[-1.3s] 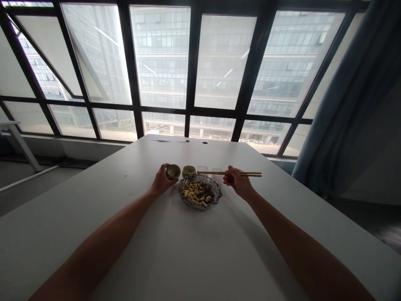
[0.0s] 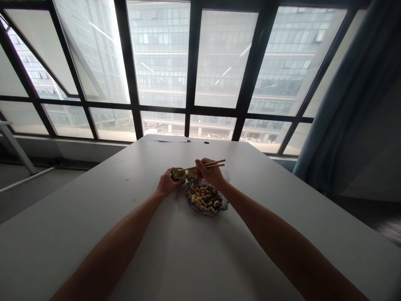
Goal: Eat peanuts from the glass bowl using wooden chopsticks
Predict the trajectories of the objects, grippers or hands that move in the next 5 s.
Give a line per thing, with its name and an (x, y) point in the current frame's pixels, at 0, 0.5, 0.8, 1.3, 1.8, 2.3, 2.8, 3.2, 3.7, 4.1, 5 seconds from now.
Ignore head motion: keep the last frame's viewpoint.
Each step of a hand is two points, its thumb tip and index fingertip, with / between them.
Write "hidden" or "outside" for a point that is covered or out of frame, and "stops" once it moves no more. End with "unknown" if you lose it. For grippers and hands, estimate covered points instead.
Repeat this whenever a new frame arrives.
wooden chopsticks: (204, 166) (219, 166) (240, 176) (244, 182) (239, 185) (241, 182) (245, 175) (244, 176) (248, 179) (248, 181) (244, 186)
left hand: (184, 180)/(177, 169) (184, 179)/(176, 168) (182, 177)/(174, 168) (185, 180)/(181, 188) (190, 189)/(190, 183) (187, 189)/(191, 184) stops
right hand: (195, 160)/(199, 168) (211, 159)/(209, 168) (233, 168)/(230, 177) (235, 175)/(232, 186) (229, 179)/(227, 190) (235, 174)/(232, 184) (246, 165)/(241, 174) (243, 164)/(241, 174) (241, 171)/(236, 180) (238, 175)/(235, 186) (235, 179)/(233, 189)

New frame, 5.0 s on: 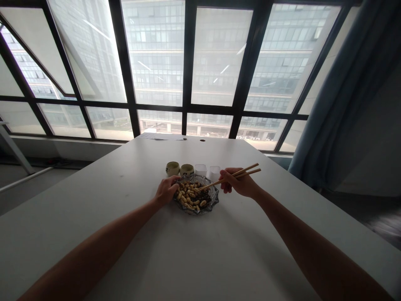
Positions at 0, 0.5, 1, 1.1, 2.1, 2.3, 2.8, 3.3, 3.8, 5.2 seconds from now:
wooden chopsticks: (229, 178) (238, 169) (238, 169) (238, 169) (241, 167) (241, 168) (238, 173) (241, 168) (238, 169) (211, 167)
peanut in shell: (197, 191) (203, 173) (203, 172) (202, 172) (204, 169) (202, 169) (202, 172) (202, 170) (204, 170) (185, 168)
left hand: (177, 185)/(182, 179) (178, 186)/(182, 178) (180, 185)/(184, 177) (181, 185)/(185, 177) (182, 185)/(185, 177) (179, 186)/(184, 179) (178, 173)/(179, 166) (184, 176)/(182, 164) (184, 176)/(184, 162) (188, 175)/(185, 163)
right hand: (220, 171)/(221, 182) (235, 159)/(233, 169) (236, 158)/(235, 167) (236, 158)/(235, 168) (237, 155)/(235, 165) (234, 158)/(230, 168) (227, 166)/(225, 177) (235, 158)/(231, 169) (236, 159)/(235, 168) (206, 158)/(204, 167)

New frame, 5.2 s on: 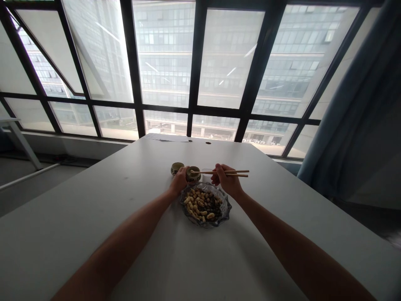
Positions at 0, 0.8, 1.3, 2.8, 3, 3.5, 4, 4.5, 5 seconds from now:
wooden chopsticks: (221, 173) (235, 173) (249, 175) (242, 189) (241, 189) (247, 177) (244, 179) (243, 184) (248, 175)
left hand: (194, 180)/(191, 167) (194, 179)/(190, 167) (192, 179)/(189, 166) (186, 194)/(190, 186) (187, 194)/(191, 186) (195, 198)/(193, 184) (189, 194)/(190, 182) (189, 196)/(195, 188) (185, 195)/(190, 184)
right hand: (216, 164)/(213, 173) (232, 163)/(227, 172) (246, 165)/(239, 175) (230, 182)/(229, 194) (230, 182)/(229, 194) (246, 165)/(243, 176) (241, 167)/(238, 179) (237, 175)/(233, 186) (246, 163)/(244, 174)

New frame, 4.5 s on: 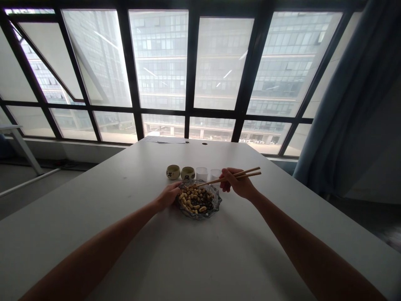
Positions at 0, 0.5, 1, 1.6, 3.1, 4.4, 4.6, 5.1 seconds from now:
wooden chopsticks: (228, 178) (235, 170) (231, 173) (228, 177) (213, 165) (227, 180) stops
left hand: (182, 192)/(189, 185) (179, 191)/(185, 181) stops
right hand: (222, 170)/(221, 180) (233, 160)/(231, 169) (227, 163)/(226, 173) (223, 168)/(223, 179) (206, 157)/(206, 166) (219, 173)/(220, 184) stops

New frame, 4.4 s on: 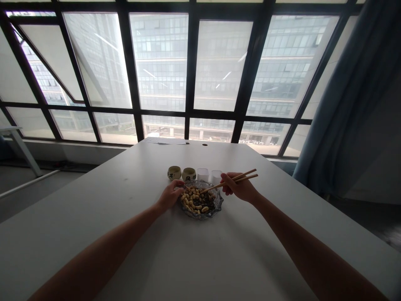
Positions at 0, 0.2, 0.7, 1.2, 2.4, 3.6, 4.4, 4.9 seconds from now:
wooden chopsticks: (229, 181) (229, 181) (230, 181) (236, 175) (239, 176) (242, 172) stops
small brown nut: hidden hidden hidden (203, 177) (203, 181) (207, 173) (210, 168) (209, 169)
left hand: (182, 189)/(184, 185) (182, 189)/(184, 185) (182, 189)/(184, 185) (178, 181)/(177, 178) (179, 180)/(172, 168) (175, 181)/(175, 167) (178, 178)/(170, 165) (179, 177)/(171, 166)
right hand: (221, 174)/(221, 185) (221, 174)/(221, 185) (223, 173)/(222, 184) (236, 163)/(233, 174) (239, 165)/(234, 176) (244, 161)/(240, 172) stops

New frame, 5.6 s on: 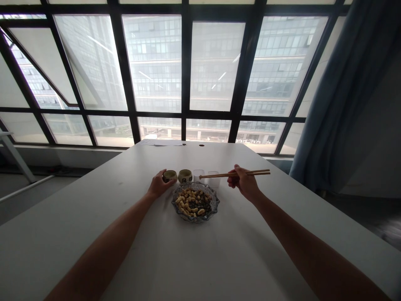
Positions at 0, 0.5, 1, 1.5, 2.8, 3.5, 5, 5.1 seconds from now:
wooden chopsticks: (235, 174) (198, 166) (191, 166) (228, 175) (231, 172) (234, 168) stops
small brown nut: (201, 177) (172, 170) hidden hidden hidden hidden hidden hidden
small dark nut: hidden hidden hidden hidden (199, 184) (201, 172) stops
left hand: (175, 180)/(167, 169) (175, 180)/(168, 169) (175, 180)/(168, 169) (174, 178)/(167, 168) (181, 192)/(185, 187) (181, 193)/(184, 186) (177, 193)/(182, 185) (176, 193)/(182, 184)
right hand: (233, 162)/(231, 173) (195, 157)/(195, 167) (185, 159)/(186, 168) (216, 168)/(219, 180) (227, 162)/(226, 173) (234, 157)/(233, 167) stops

